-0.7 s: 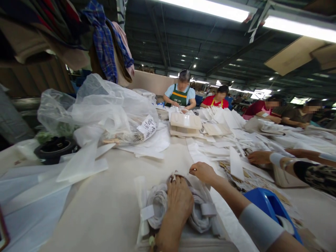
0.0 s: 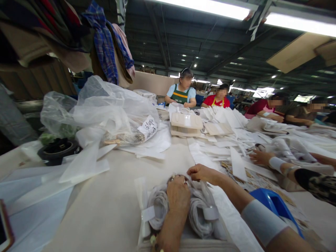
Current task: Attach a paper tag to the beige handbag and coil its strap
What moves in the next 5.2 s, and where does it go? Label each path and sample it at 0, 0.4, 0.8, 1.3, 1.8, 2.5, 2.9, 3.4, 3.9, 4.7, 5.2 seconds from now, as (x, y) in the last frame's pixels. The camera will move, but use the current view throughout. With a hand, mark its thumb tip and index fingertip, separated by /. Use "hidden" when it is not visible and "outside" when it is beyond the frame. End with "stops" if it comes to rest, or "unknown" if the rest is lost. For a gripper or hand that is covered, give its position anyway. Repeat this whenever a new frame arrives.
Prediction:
brown paper tag: hidden hidden hidden hidden (193, 175) (188, 172) (184, 170) (200, 155) hidden hidden (195, 184)
beige handbag with coiled straps: (188, 244) (188, 241) (186, 223) (188, 244) (188, 244) (188, 244) (188, 244) (190, 247) (197, 245) outside outside
left hand: (182, 183)/(187, 184) (181, 183)/(187, 184) (186, 181)/(187, 176) (185, 177)/(183, 171) (191, 178)/(184, 162) (192, 180)/(188, 166) (186, 172)/(183, 173) (190, 181)/(194, 176) (191, 180)/(193, 176) (195, 207)/(195, 199) outside/(188, 238)
right hand: (192, 181)/(188, 181) (191, 180)/(187, 182) (195, 177)/(190, 178) (196, 170)/(191, 172) (198, 174)/(194, 175) (192, 179)/(190, 170) (200, 174)/(195, 168) (197, 166)/(193, 168) (202, 163)/(202, 165) outside/(186, 245) outside

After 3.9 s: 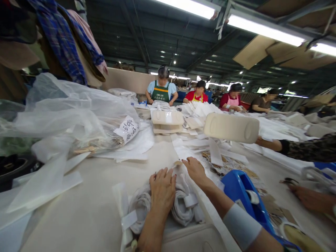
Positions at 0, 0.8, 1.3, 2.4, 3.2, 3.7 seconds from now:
beige handbag with coiled straps: (178, 237) outside outside (180, 250) (185, 250) hidden
left hand: (174, 175)/(176, 171) (174, 202)/(175, 194) outside/(173, 232) (168, 182)/(165, 184) (168, 185)/(167, 185) unknown
right hand: (184, 157)/(184, 159) outside/(170, 239) outside (207, 217)/(202, 207) (280, 241)/(277, 243) (207, 226)/(203, 210)

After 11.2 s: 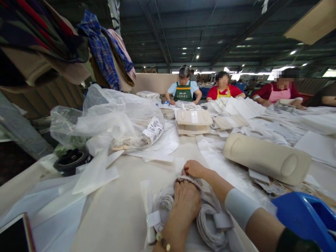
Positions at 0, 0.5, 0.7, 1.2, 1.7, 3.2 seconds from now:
beige handbag with coiled straps: (192, 244) outside outside outside outside outside
white wrapping strip: (180, 167) (191, 181) (197, 187) (196, 201) (190, 225) outside
left hand: (194, 192)/(192, 182) (192, 186)/(193, 189) (195, 186)/(193, 189) (193, 209)/(196, 205) (200, 239)/(194, 241) (180, 232)/(187, 222)
right hand: (182, 174)/(185, 172) (196, 182)/(191, 178) (198, 183)/(194, 179) (190, 191)/(193, 187) (183, 198)/(185, 194) outside

